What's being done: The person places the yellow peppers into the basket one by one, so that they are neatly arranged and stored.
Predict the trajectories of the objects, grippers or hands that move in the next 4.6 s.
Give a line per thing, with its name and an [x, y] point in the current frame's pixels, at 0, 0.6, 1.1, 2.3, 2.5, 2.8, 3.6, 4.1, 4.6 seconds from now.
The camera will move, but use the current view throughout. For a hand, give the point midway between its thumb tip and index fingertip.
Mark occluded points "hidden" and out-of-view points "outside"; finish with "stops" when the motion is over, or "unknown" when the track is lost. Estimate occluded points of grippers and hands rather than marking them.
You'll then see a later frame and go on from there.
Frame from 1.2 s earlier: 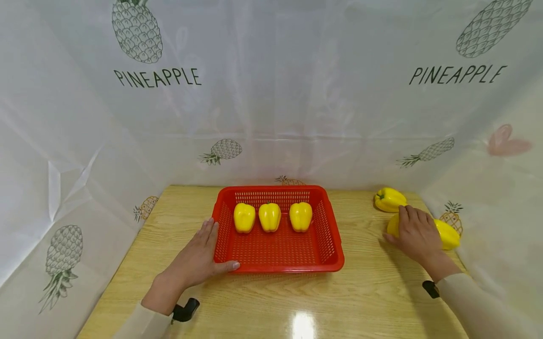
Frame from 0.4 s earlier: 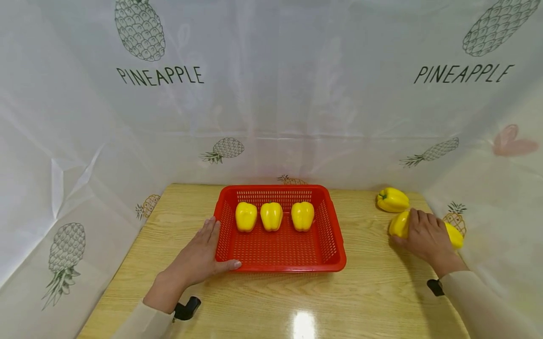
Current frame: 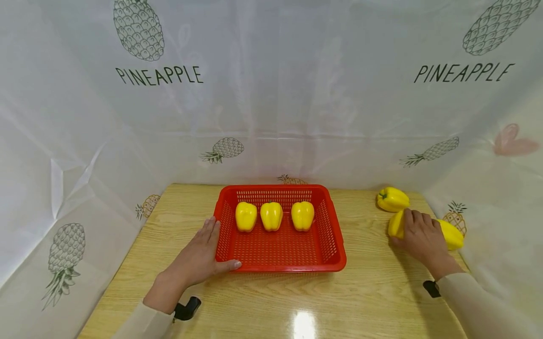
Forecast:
yellow bell pepper: [399, 225] [393, 223] [381, 215] [307, 194] [282, 202] [260, 215] [248, 224] [243, 231] [242, 240]
right hand: [405, 228] [400, 224] [385, 216] [309, 196] [284, 204] [260, 217] [247, 228] [242, 233] [240, 242]

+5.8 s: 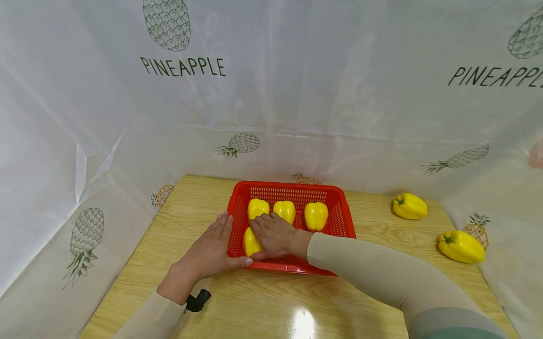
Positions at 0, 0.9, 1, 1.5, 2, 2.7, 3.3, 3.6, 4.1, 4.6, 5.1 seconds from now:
yellow bell pepper: [462, 246] [462, 246] [462, 246] [462, 246] [462, 246] [462, 246] [462, 246] [462, 246] [459, 243] [456, 242] [450, 240]
right hand: [250, 242] [255, 240] [258, 236] [287, 214] [338, 206] [418, 223] [444, 235] [452, 237] [462, 247] [465, 246] [454, 248]

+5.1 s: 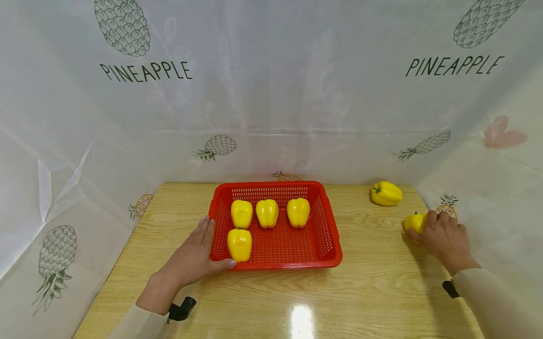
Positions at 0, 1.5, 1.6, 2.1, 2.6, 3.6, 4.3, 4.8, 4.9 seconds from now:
yellow bell pepper: [417, 224] [413, 229] [413, 230] [413, 229] [407, 227] [374, 213] [327, 203] [290, 220] [285, 224]
right hand: [426, 230] [423, 234] [423, 234] [423, 233] [419, 233] [384, 217] [335, 205] [294, 222] [289, 226]

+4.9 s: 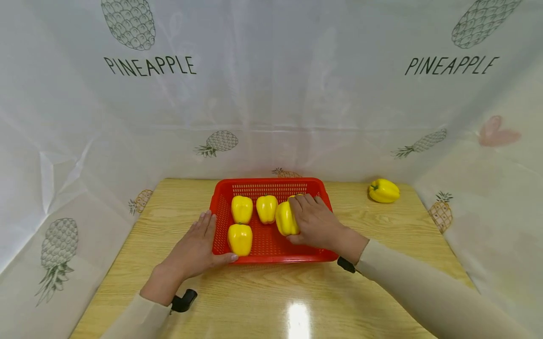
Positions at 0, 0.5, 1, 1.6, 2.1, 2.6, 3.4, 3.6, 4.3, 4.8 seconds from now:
yellow bell pepper: [288, 218] [276, 226] [272, 234] [271, 239] stops
right hand: [290, 221] [277, 230] [273, 238] [268, 240] [268, 241] [268, 235] [309, 213] [334, 201] [380, 190] [391, 192]

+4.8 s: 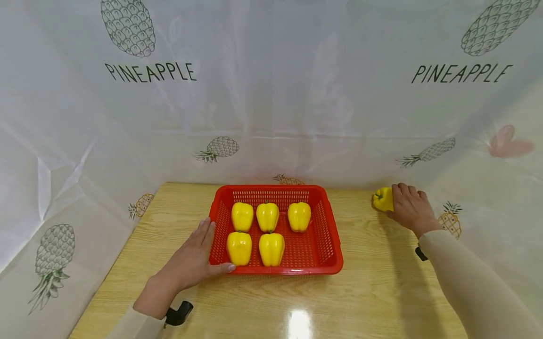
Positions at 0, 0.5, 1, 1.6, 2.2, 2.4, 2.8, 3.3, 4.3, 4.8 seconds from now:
yellow bell pepper: [384, 199] [382, 199] [385, 204] [392, 210] [392, 211] [391, 209] [391, 210] [390, 210] [369, 203] [346, 199]
right hand: [396, 202] [393, 202] [399, 206] [403, 218] [403, 213] [402, 214] [402, 215] [400, 214] [379, 207] [356, 202]

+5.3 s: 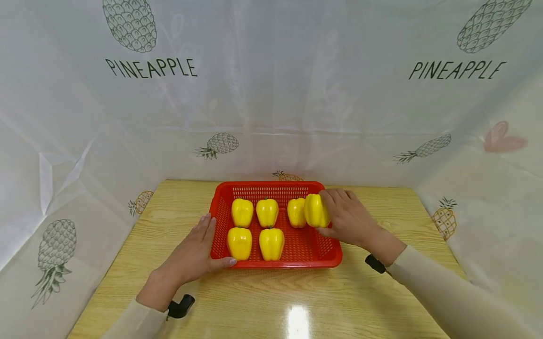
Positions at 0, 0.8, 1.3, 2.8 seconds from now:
yellow bell pepper: [316, 210] [303, 236] [302, 240] [303, 245]
right hand: [322, 214] [305, 240] [305, 245] [308, 246]

